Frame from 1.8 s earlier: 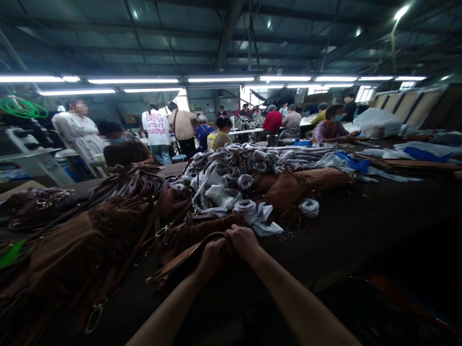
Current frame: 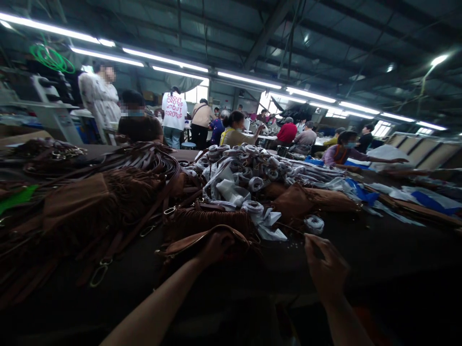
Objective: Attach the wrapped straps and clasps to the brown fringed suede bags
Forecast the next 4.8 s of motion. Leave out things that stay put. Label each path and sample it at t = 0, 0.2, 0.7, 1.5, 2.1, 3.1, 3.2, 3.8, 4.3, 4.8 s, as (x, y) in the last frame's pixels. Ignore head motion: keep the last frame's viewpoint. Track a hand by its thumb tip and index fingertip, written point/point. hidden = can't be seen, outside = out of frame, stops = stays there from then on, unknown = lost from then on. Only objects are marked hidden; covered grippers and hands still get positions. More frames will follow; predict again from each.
thin brown suede strip: (296, 232) (276, 241) (283, 246) hidden hidden hidden hidden hidden hidden hidden
left hand: (234, 241)/(235, 242) (234, 241)/(236, 242) (235, 240)/(237, 242) (233, 238)/(236, 238) (230, 238)/(237, 238) (229, 237)/(232, 237) (227, 235)/(230, 237) (226, 234)/(228, 237) (226, 236)/(232, 230) (226, 241)/(228, 240)
right hand: (308, 243)/(305, 236) (283, 246)/(280, 242) (288, 253)/(285, 250) (256, 233)/(255, 234) (237, 244)/(237, 251) (235, 243)/(233, 243) (238, 237)/(235, 238) (233, 238)/(231, 235) (236, 236)/(234, 234) (234, 228)/(233, 232)

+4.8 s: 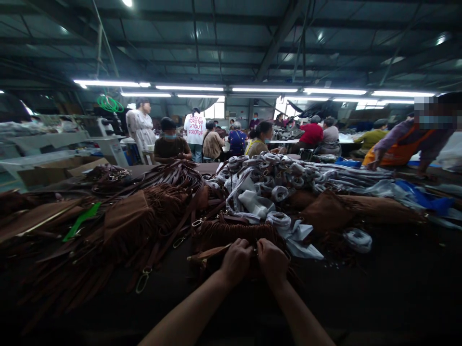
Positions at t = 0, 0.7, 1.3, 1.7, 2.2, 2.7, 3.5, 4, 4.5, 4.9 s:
brown fringed suede bag: (235, 244) (248, 242) (236, 249) (241, 258) (241, 257) (242, 256) (247, 245) (251, 244) (251, 251) (250, 253)
coiled strap in white wrapping: (279, 221) (280, 220) (228, 222) (225, 223) (221, 232) stops
left hand: (252, 255)/(255, 254) (266, 217)/(276, 220) (224, 231)/(225, 230) (245, 237)/(244, 234) (250, 239)/(251, 238) (257, 241)/(256, 242) (258, 240)/(252, 244) (260, 235)/(256, 237) stops
right hand: (260, 241)/(259, 245) (262, 242)/(259, 247) (260, 243)/(259, 244) (259, 243)/(258, 242) (258, 243)/(256, 244) (258, 242)/(256, 242) (257, 244)/(255, 241) (261, 249)/(260, 240) (273, 228)/(269, 228) (272, 221)/(269, 221)

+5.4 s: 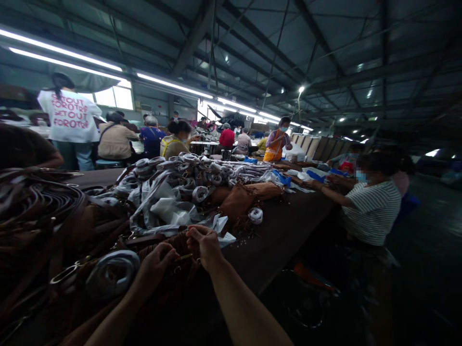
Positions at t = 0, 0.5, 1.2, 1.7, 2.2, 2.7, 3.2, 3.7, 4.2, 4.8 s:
brown fringed suede bag: (162, 273) (143, 290) (143, 286) (144, 285) (143, 285) (144, 284) (142, 285) (140, 288) (137, 292) (137, 278)
coiled strap in white wrapping: (114, 274) (114, 274) (114, 274) (114, 274) (114, 274) (114, 274) (114, 274) (114, 274) (114, 275) (174, 289)
left hand: (178, 249)/(175, 252) (176, 251)/(176, 253) (176, 254)/(177, 253) (176, 258)/(179, 255) (175, 257)/(178, 255) (176, 257)/(178, 255) (176, 261)/(172, 257) (175, 261)/(174, 257) (97, 270)/(114, 255) (144, 293)/(143, 275)
right hand: (191, 228)/(190, 228) (182, 244)/(182, 241) (177, 254)/(178, 250) (177, 256)/(177, 253) (176, 256)/(178, 248) (176, 255)/(180, 248) (175, 260)/(173, 255) (176, 261)/(171, 259) (169, 267)/(168, 244) (185, 278)/(175, 266)

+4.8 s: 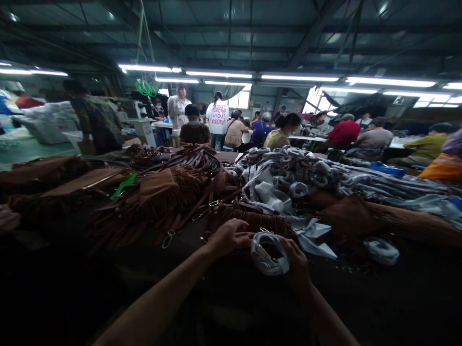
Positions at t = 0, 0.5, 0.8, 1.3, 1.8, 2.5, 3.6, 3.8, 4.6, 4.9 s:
coiled strap in white wrapping: (269, 253) (256, 274) (257, 244) hidden hidden hidden hidden hidden hidden hidden
left hand: (253, 240)/(251, 228) (245, 224)/(251, 223) (252, 227)/(257, 227) (241, 224)/(251, 222) (221, 244)/(221, 235) (209, 242)/(213, 241) (276, 251)/(285, 242) (275, 251)/(284, 243) (216, 199)/(215, 201) (224, 191)/(221, 194)
right hand: (279, 252)/(274, 237) (272, 263)/(260, 252) (273, 242)/(270, 242) (269, 249)/(263, 243) (275, 251)/(275, 260) (248, 255)/(249, 263) (289, 258)/(286, 252) (298, 252)/(293, 251) (286, 254)/(285, 251) (285, 254)/(285, 251)

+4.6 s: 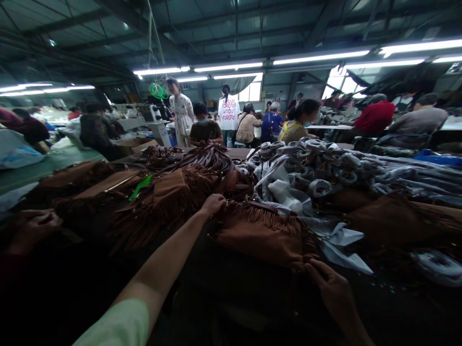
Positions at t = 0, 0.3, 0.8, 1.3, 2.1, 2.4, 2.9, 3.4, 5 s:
short brown strap with gold clasp: (228, 203) (232, 199) (306, 212) (346, 298) (331, 309) (332, 297) (333, 283) (337, 286) hidden
left hand: (226, 200)/(226, 202) (233, 192)/(231, 195) (284, 221)/(284, 226) (334, 250)/(329, 249) (322, 285)/(313, 284) (322, 278)/(318, 280) (310, 267)/(308, 267) (311, 265)/(307, 267) (198, 240)/(198, 229)
right hand: (306, 264)/(305, 260) (305, 264)/(305, 260) (335, 253)/(311, 240) (341, 278)/(333, 291) (323, 310)/(318, 289) (330, 296)/(327, 284) (320, 268)/(317, 257) (315, 270)/(313, 259) unknown

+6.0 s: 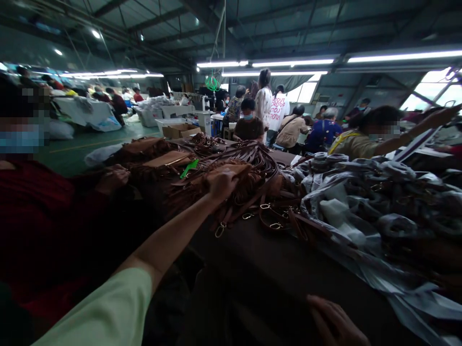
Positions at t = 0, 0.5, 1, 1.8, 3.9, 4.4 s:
brown fringed suede bag: (230, 177) (306, 256) (308, 263) (310, 259) (303, 249) (304, 249)
left hand: (239, 181)/(239, 180) (309, 263)/(300, 272) outside/(343, 342) (254, 255)/(249, 257) (351, 293)/(355, 283) unknown
right hand: (306, 302)/(303, 284) (336, 286)/(330, 277) (362, 295)/(352, 287) (362, 291)/(363, 299) (364, 283)/(354, 272) (367, 285)/(356, 273)

